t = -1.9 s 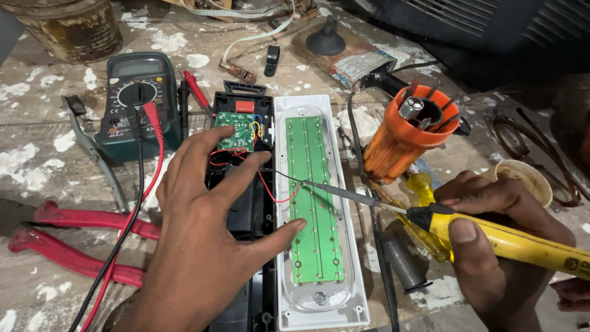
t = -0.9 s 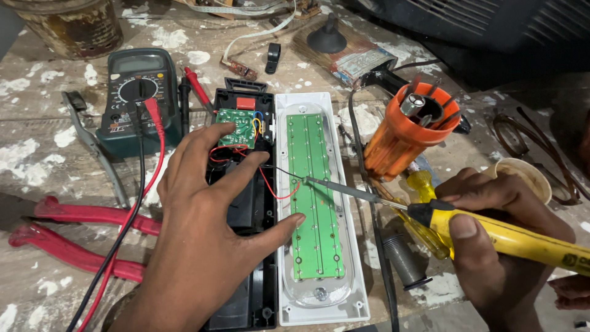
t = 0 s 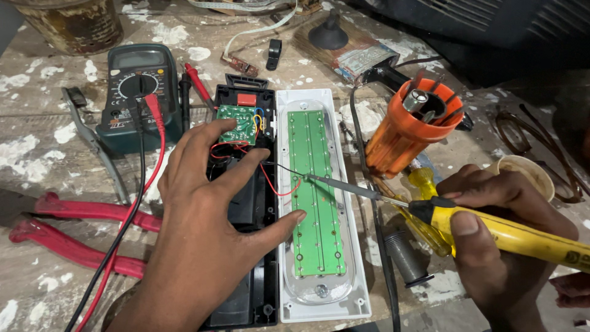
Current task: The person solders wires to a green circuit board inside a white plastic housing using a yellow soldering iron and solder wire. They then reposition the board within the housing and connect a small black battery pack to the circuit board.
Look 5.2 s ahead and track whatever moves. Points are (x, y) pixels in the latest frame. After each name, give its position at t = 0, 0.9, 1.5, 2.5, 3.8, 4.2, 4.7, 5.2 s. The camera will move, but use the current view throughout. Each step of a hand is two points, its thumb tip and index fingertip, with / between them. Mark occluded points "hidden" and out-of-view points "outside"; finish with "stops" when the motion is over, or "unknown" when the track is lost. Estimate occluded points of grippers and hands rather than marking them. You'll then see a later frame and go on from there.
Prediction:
left hand: (293, 221)/(257, 161) (292, 220)/(258, 161) (292, 219)/(258, 159) (290, 213)/(264, 159) (265, 174)/(270, 159) stops
right hand: (457, 206)/(460, 206) (455, 205)/(457, 207) (456, 205)/(460, 206) (461, 203)/(462, 206) (472, 205)/(472, 212) (466, 204)/(466, 211) stops

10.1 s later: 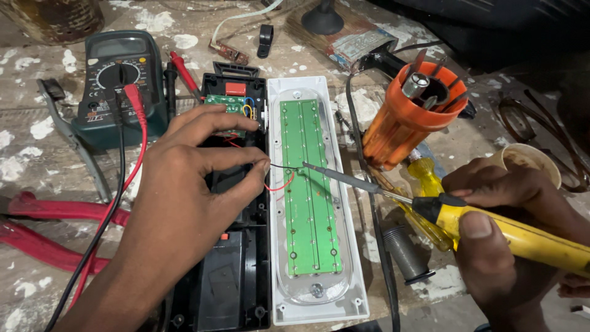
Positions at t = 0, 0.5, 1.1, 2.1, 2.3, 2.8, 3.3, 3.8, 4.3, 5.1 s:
yellow soldering iron: (450, 214) (449, 215) (449, 215) (443, 203) (446, 196) (418, 199) (409, 200) (408, 201) (404, 208) (409, 201)
left hand: (259, 171)/(263, 156) (260, 173)/(264, 158) (261, 173)/(261, 156) (252, 170)/(247, 134) (266, 194)/(256, 156) (314, 244)/(243, 132) (299, 252)/(252, 168) (288, 258)/(253, 176) (287, 251)/(257, 192) (283, 246)/(266, 223)
right hand: (470, 203)/(475, 206) (471, 203)/(476, 207) (468, 202)/(476, 205) (462, 195)/(455, 194) (464, 191)/(463, 190) (421, 208)/(435, 191) (384, 216)/(417, 198) (392, 211)/(424, 196) (395, 230)/(417, 205) (402, 229)/(421, 202)

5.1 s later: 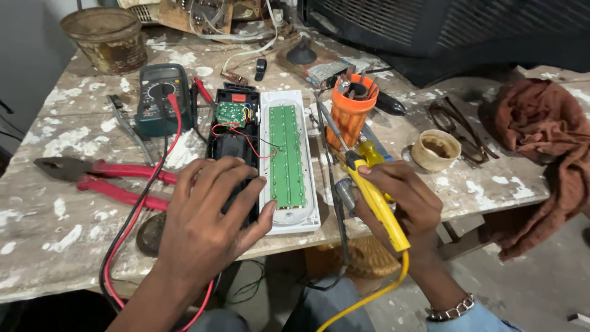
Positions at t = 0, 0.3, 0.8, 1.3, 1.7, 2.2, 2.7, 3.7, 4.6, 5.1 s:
yellow soldering iron: (361, 172) (354, 169) (258, 166) (35, 157) (53, 185) (83, 195) (80, 196) hidden (86, 144) (86, 144)
left hand: (269, 205)/(256, 183) (275, 213)/(266, 199) (276, 225)/(275, 234) (54, 208)/(51, 204) (56, 227)/(37, 215) (81, 226)/(56, 231) (82, 229)/(53, 237) (100, 199)/(81, 187) (292, 233)/(267, 178) (296, 248)/(266, 195)
right hand: (360, 196)/(367, 170) (350, 194)/(350, 164) (280, 209)/(247, 172) (254, 214)/(224, 188) (262, 207)/(244, 186) (284, 193)/(272, 171) (289, 186)/(280, 170) (315, 179)/(310, 161) (306, 153)/(296, 134) (312, 158)/(294, 142)

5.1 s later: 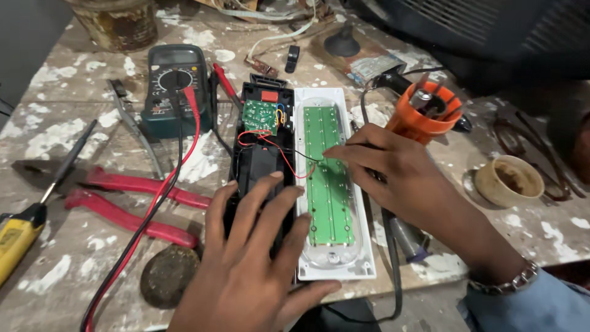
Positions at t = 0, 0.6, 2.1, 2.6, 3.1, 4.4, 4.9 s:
left hand: (331, 288)/(298, 221) (303, 254)/(304, 238) (305, 255)/(303, 238) (334, 291)/(301, 249) (335, 293)/(301, 236) (320, 196)/(305, 165) (280, 142)/(273, 138)
right hand: (349, 174)/(331, 154) (355, 180)/(325, 164) (357, 181)/(329, 170) (359, 178)/(336, 158) (349, 179)/(330, 153) (334, 165)/(328, 147) (338, 170)/(333, 155)

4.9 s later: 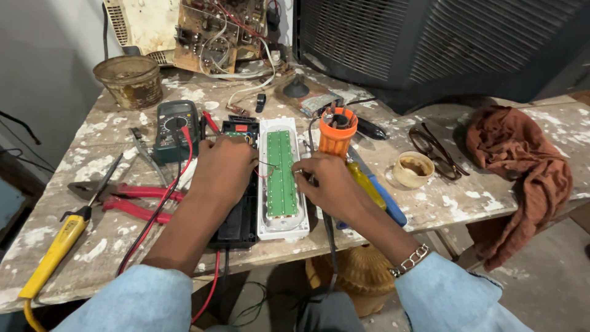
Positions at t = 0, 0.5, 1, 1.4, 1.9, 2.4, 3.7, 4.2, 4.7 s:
left hand: (255, 164)/(250, 162) (252, 163)/(249, 161) (249, 162)/(248, 155) (259, 179)/(257, 168) (237, 176)/(259, 169) (241, 174)/(260, 171) (265, 208)/(246, 177) (263, 203)/(240, 177) (263, 206)/(221, 156)
right hand: (298, 179)/(294, 169) (298, 180)/(294, 170) (298, 179)/(295, 169) (293, 181)/(293, 164) (294, 181)/(294, 166) (293, 182)/(294, 164) (299, 175)/(307, 149) (300, 167)/(310, 151) (300, 173)/(308, 157)

